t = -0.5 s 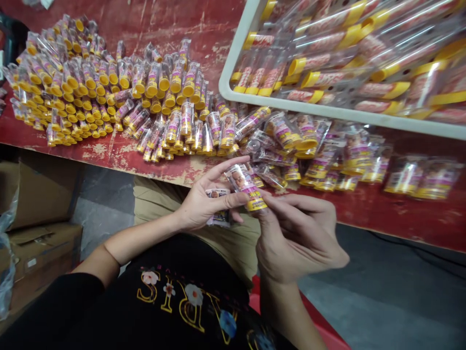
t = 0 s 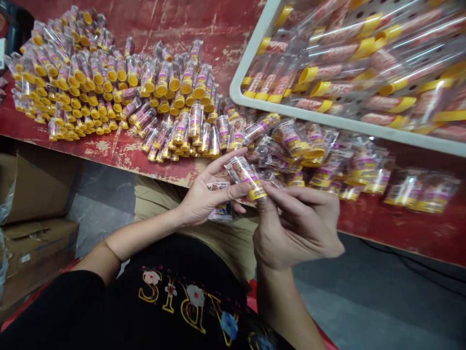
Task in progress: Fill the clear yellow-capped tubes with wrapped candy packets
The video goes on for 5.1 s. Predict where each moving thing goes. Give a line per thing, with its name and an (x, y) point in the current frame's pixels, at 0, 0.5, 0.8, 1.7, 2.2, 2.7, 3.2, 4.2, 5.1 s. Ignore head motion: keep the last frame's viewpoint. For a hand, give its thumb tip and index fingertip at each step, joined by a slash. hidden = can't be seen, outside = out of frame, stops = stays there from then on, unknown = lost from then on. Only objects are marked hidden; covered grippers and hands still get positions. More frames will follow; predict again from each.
clear yellow-capped tube with purple label: (246, 178) (252, 125) stops
clear yellow-capped tube with pink insert: hidden hidden (317, 61) (330, 215) (320, 220) (313, 231) (316, 225) (290, 215) (264, 203)
bunch of printed plastic wrappers: (219, 200) (211, 203) (210, 207) (226, 210) (226, 210) (226, 210) (228, 211) (228, 210) (233, 221)
single purple printed plastic wrapper: hidden hidden hidden (242, 180) (243, 185) (248, 184) (253, 188) (251, 190) (260, 193)
left hand: (262, 184)/(249, 150) (216, 178)/(208, 158) (227, 167)/(225, 171) (245, 156)/(232, 174) (244, 161)/(240, 180) (249, 163)/(241, 181) (255, 163)/(245, 185) (257, 175)/(244, 185) (276, 196)/(262, 172)
right hand: (257, 190)/(271, 182) (313, 93)/(310, 79) (334, 48)/(314, 68) (368, 228)/(343, 193) (319, 230)/(354, 208) (300, 240)/(350, 225) (313, 238)/(363, 222) (313, 233)/(312, 212) (262, 216)/(285, 204)

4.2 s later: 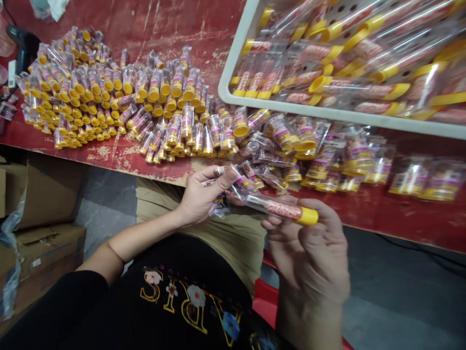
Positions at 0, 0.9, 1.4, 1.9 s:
clear yellow-capped tube with pink insert: (278, 207) (254, 197) (248, 193) (227, 178)
bunch of printed plastic wrappers: (220, 205) (225, 216) (222, 216) (208, 205)
single purple printed plastic wrapper: (240, 185) (250, 188) (244, 186) (224, 172)
left hand: (241, 169)/(235, 181) (260, 188)/(253, 167) (257, 188)/(248, 161) (228, 169)/(224, 150)
right hand: (301, 224)/(300, 204) (255, 210)/(273, 197) (252, 203)/(266, 197) (238, 186)/(245, 178)

